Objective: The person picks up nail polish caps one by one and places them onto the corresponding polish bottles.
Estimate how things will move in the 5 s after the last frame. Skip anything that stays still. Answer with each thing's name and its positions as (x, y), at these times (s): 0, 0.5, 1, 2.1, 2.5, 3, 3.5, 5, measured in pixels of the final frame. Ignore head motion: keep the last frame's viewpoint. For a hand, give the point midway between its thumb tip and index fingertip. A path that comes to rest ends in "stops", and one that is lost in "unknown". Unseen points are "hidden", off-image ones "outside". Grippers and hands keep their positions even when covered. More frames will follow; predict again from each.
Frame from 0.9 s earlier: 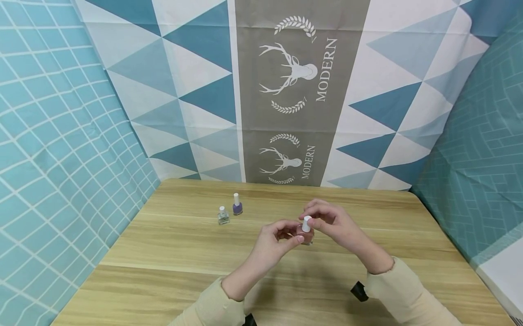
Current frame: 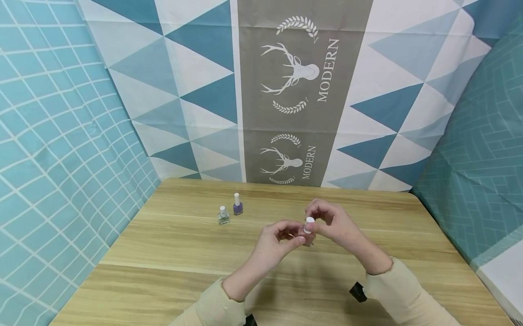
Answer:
pink nail polish bottle: (307, 235) (306, 236) (306, 234) (302, 228) (300, 227) (278, 215) (266, 213) (254, 218)
white nail polish cap: (309, 224) (308, 223) (308, 223) (304, 217) (301, 217) (278, 207) (265, 205) (253, 210)
left hand: (301, 235) (300, 233) (301, 233) (299, 229) (295, 227) (274, 215) (262, 212) (249, 218)
right hand: (301, 225) (301, 225) (301, 224) (298, 216) (296, 217) (312, 213) (324, 221) (335, 231)

